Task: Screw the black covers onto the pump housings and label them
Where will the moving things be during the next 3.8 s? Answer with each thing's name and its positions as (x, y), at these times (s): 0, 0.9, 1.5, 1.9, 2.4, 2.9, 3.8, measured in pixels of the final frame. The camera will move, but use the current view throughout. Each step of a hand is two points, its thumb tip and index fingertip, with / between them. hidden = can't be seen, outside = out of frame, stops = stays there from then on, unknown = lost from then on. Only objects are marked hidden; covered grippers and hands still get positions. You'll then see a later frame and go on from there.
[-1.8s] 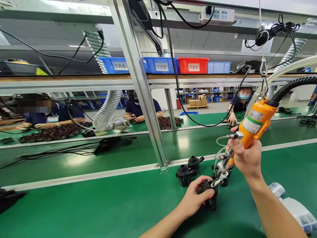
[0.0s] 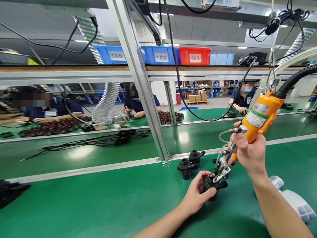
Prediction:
orange electric screwdriver: (256, 120) (271, 120) (254, 121) (257, 122) (236, 124) (236, 125) (250, 121)
left hand: (215, 191)/(211, 176) (210, 189)/(203, 178) (213, 191)/(211, 172) (214, 191)/(211, 172) (215, 192)/(211, 172) (215, 191)/(209, 175) (217, 193)/(212, 176)
right hand: (230, 134)/(236, 129) (241, 132)/(247, 126) (229, 134)/(236, 128) (232, 134)/(236, 128) (216, 137)/(224, 136) (215, 139)/(225, 133) (226, 135)/(233, 133)

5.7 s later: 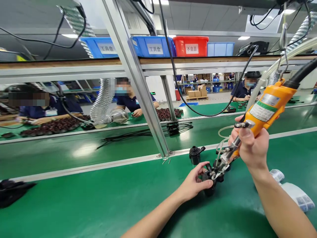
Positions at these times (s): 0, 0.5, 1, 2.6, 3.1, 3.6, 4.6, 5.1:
orange electric screwdriver: (261, 115) (254, 115) (234, 119) hidden (231, 121) (302, 121) (255, 118) (264, 119)
black pump housing: (209, 182) (208, 182) (208, 182) (207, 186) (208, 187) (211, 164) stops
black pump housing: (195, 155) (195, 155) (195, 155) (195, 155) (195, 155) (193, 157) (206, 187) (208, 187)
left hand: (213, 184)/(211, 164) (214, 185)/(212, 163) (215, 186)/(214, 164) (215, 192)/(208, 179) (215, 193)/(211, 176) (199, 158)/(197, 148) (210, 193)/(206, 173) (212, 194)/(209, 173)
right hand: (237, 128)/(238, 124) (230, 130)/(232, 125) (211, 134)/(222, 134) unknown

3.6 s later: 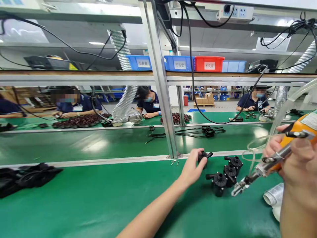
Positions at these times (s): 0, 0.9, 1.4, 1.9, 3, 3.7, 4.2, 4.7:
orange electric screwdriver: (303, 132) (263, 127) (270, 128) hidden (277, 125) (246, 127) (250, 130) (273, 127)
black pump housing: (203, 159) (215, 189) (216, 190) (216, 190) (215, 190) (216, 189) (216, 194) (219, 196)
left hand: (207, 161)/(205, 153) (218, 196)/(213, 177) (219, 197)/(216, 177) (219, 196)/(217, 176) (220, 196)/(213, 179) (223, 198)/(219, 183) (222, 212)/(218, 185) (230, 201)/(218, 183)
right hand: (290, 133)/(281, 130) (242, 138)/(244, 133) (245, 140)/(247, 133) unknown

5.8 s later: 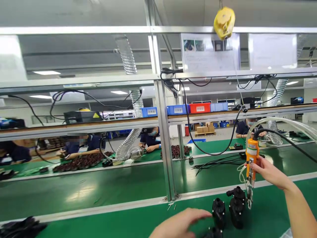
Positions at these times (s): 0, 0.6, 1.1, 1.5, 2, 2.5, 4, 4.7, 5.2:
orange electric screwdriver: (252, 157) (267, 149) (273, 151) stops
black pump housing: (213, 233) (213, 233) (213, 233) (213, 233) outside outside outside outside outside
black electric screwdriver: hidden (235, 108) (231, 154) (227, 178) (214, 198) (212, 202) (214, 205) (223, 151) (242, 103)
left hand: (199, 229)/(209, 211) (239, 111)/(237, 114) (219, 85)/(219, 98) (206, 185)/(198, 165) outside outside outside outside/(215, 223) outside/(207, 213)
right hand: (248, 163)/(246, 159) (263, 151)/(267, 150) (218, 178)/(238, 151) (218, 187)/(219, 175) (203, 196)/(208, 189) (203, 202)/(207, 195) (203, 215)/(205, 206) (214, 155)/(220, 147) (236, 100)/(250, 97)

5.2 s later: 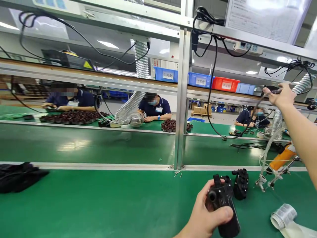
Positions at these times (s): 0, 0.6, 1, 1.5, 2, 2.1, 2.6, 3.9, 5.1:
black pump housing: (224, 207) (225, 211) (211, 193) (213, 190) stops
roll of white label strip: (290, 225) (290, 225) (290, 225) (300, 224) (297, 218) (297, 217) (296, 218) (298, 216) (299, 234)
small grey label: hidden hidden hidden hidden hidden hidden hidden (312, 228) (269, 198)
small grey label: hidden hidden hidden hidden hidden hidden hidden (309, 206) (287, 175)
small grey label: hidden hidden hidden hidden hidden hidden hidden outside (298, 183)
left hand: (231, 215)/(223, 185) (226, 222)/(227, 186) (214, 202)/(212, 179) outside/(304, 229) (316, 235)/outside (311, 230)/(313, 233) (306, 224)/(305, 233) (307, 226)/(311, 233) (240, 215)/(256, 206)
right hand: (267, 86)/(281, 86) (266, 110)/(276, 100) (314, 209)/(311, 205) outside outside outside outside outside (279, 210)/(298, 188)

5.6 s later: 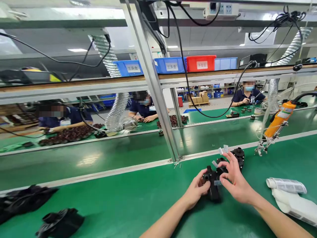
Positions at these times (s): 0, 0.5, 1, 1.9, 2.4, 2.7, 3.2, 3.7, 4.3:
black pump housing: (222, 164) (222, 164) (222, 164) (222, 164) (218, 171) (215, 176) (211, 184) (212, 186) (214, 186)
black pump housing: (212, 184) (212, 184) (212, 183) (211, 181) (205, 173) (201, 169) (196, 163) stops
small grey label: (215, 164) (213, 168) (213, 168) (213, 153) (213, 147) (216, 160) (224, 194) (214, 188) (215, 188)
small grey label: (221, 151) (218, 155) (219, 156) (211, 161) (221, 147) (220, 158) (217, 184) (214, 165) (214, 164)
small grey label: (226, 149) (223, 153) (222, 156) (215, 156) (222, 141) (222, 147) (221, 160) (220, 157) (220, 156)
right hand: (222, 176)/(227, 152) (220, 182)/(223, 158) (220, 182)/(222, 160) (215, 187)/(213, 162) (216, 169)/(213, 150) unknown

